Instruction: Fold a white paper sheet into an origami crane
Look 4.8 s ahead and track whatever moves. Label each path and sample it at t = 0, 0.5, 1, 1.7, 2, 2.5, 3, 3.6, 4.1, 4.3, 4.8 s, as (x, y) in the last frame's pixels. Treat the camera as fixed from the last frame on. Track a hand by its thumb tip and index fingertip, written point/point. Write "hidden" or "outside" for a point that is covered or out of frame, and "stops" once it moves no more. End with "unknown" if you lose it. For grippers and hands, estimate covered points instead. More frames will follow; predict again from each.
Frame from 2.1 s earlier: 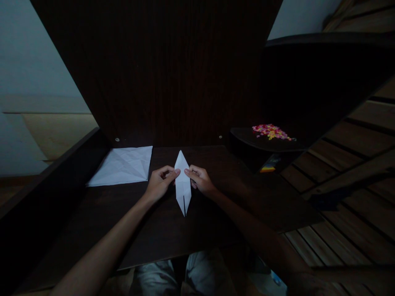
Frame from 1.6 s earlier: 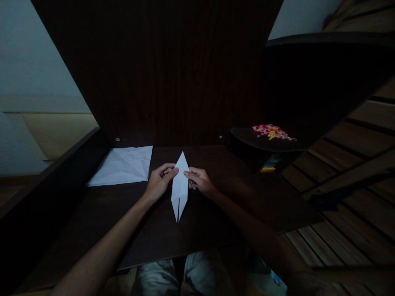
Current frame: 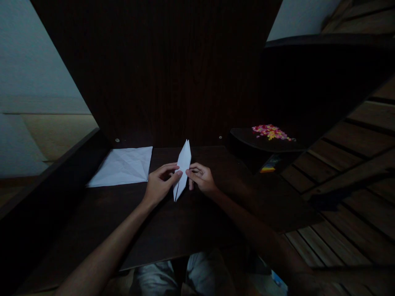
folded white origami paper: (183, 170) (185, 169) (183, 170) (183, 169) (182, 171) (182, 174) (182, 174) (183, 176) stops
left hand: (180, 173)/(179, 169) (179, 177)/(182, 167) (180, 173)/(177, 161) (179, 173)/(177, 160) (178, 174)/(177, 168) (180, 174)/(180, 171) (180, 175)/(179, 169) (181, 174)/(180, 171) (184, 178)/(183, 169) stops
right hand: (186, 172)/(188, 172) (190, 167)/(191, 165) (188, 169)/(188, 155) (188, 169)/(189, 154) (187, 171)/(187, 155) (187, 171)/(184, 170) (185, 173)/(185, 168) (181, 178)/(185, 172) stops

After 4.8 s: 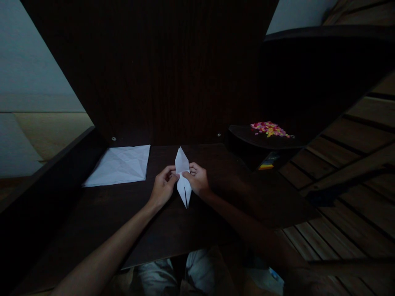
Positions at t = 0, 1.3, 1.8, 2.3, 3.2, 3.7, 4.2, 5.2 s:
folded white origami paper: (183, 176) (181, 171) (180, 170) (180, 171) (178, 165) (179, 162) (177, 161) (179, 159)
left hand: (181, 175)/(182, 171) (179, 171)/(177, 167) (178, 172)/(177, 166) (177, 171)/(176, 168) (179, 171)/(172, 170) (182, 175)/(178, 166) (181, 176)/(175, 162) (178, 174)/(178, 162)
right hand: (182, 173)/(185, 171) (185, 172)/(182, 174) (184, 170)/(185, 165) (184, 171)/(186, 169) (183, 171)/(182, 164) (186, 168)/(182, 164) (185, 169)/(187, 155) (185, 170)/(183, 163)

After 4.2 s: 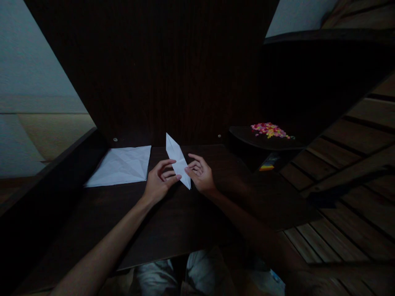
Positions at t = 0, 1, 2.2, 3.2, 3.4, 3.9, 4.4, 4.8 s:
folded white origami paper: (178, 161) (180, 159) (177, 159) (184, 161) (183, 162) (181, 162) (181, 168) (182, 169)
left hand: (182, 176)/(175, 163) (179, 174)/(179, 162) (174, 174)/(179, 171) (184, 176)/(182, 172) (183, 175)/(181, 174) (183, 175)/(180, 175) (181, 172)/(179, 177) (180, 172)/(180, 168)
right hand: (185, 169)/(188, 155) (186, 170)/(184, 163) (185, 171)/(187, 164) (184, 171)/(190, 161) (183, 172)/(188, 162) (182, 172)/(185, 171) (184, 169)/(185, 175) (186, 169)/(186, 177)

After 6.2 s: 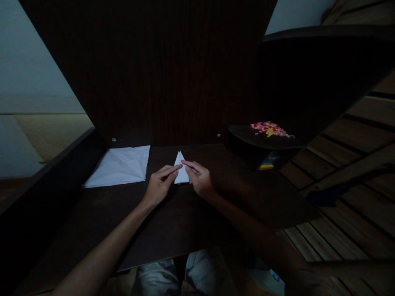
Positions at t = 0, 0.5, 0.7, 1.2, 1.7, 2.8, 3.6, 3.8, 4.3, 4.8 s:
left hand: (179, 173)/(183, 167) (184, 182)/(182, 168) (184, 181)/(182, 167) (180, 175)/(178, 162) (181, 176)/(176, 162) (180, 176)/(177, 162) (178, 173)/(174, 160) (178, 171)/(176, 166) (177, 172)/(178, 161) (179, 173)/(180, 164)
right hand: (186, 168)/(181, 161) (186, 168)/(180, 166) (186, 168)/(181, 167) (181, 173)/(187, 159) (182, 173)/(188, 163) (184, 170)/(187, 163) (185, 168)/(184, 171) (183, 171)/(182, 171) (183, 170)/(179, 160) (183, 172)/(178, 161)

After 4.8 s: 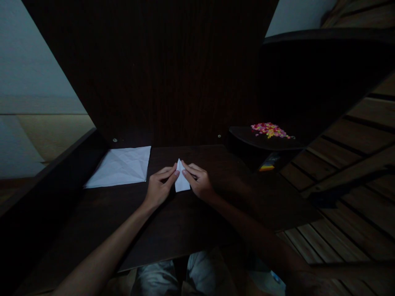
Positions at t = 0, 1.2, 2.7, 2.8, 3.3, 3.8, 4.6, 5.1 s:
folded white origami paper: (181, 178) (181, 176) (182, 176) (184, 173) (182, 176) (183, 181) (180, 189) (182, 167)
left hand: (179, 174)/(181, 165) (178, 170)/(174, 167) (174, 166)/(174, 161) (182, 173)/(179, 167) (180, 173)/(180, 175) (182, 176)/(181, 181) (179, 173)/(176, 178) (181, 174)/(176, 165)
right hand: (184, 173)/(178, 162) (180, 176)/(179, 166) (184, 171)/(186, 168) (185, 170)/(186, 166) (182, 173)/(184, 170) (182, 172)/(184, 177) (177, 181)/(180, 185) (184, 169)/(184, 172)

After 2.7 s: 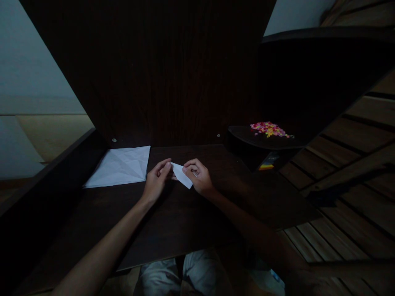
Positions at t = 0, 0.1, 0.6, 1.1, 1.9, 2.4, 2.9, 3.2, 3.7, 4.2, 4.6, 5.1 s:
folded white origami paper: (182, 175) (183, 173) (182, 175) (183, 180) (180, 189) (181, 167) (180, 164) (180, 163) (179, 162) (181, 163) (181, 163) (180, 168)
left hand: (173, 165)/(174, 161) (181, 172)/(179, 166) (179, 172)/(180, 174) (182, 175)/(181, 180) (178, 172)/(176, 177) (181, 174)/(176, 164) (180, 173)/(174, 163) (179, 174)/(176, 161) (177, 171)/(172, 163) (183, 177)/(180, 166) (177, 171)/(174, 159) (175, 172)/(175, 166)
right hand: (184, 170)/(185, 168) (184, 169)/(186, 166) (182, 172)/(183, 169) (181, 171)/(184, 176) (177, 180)/(180, 184) (183, 169)/(184, 172) (185, 171)/(185, 157) (185, 172)/(184, 154) (186, 169)/(187, 156) (185, 170)/(189, 160) (185, 170)/(189, 161) (181, 179)/(183, 160)

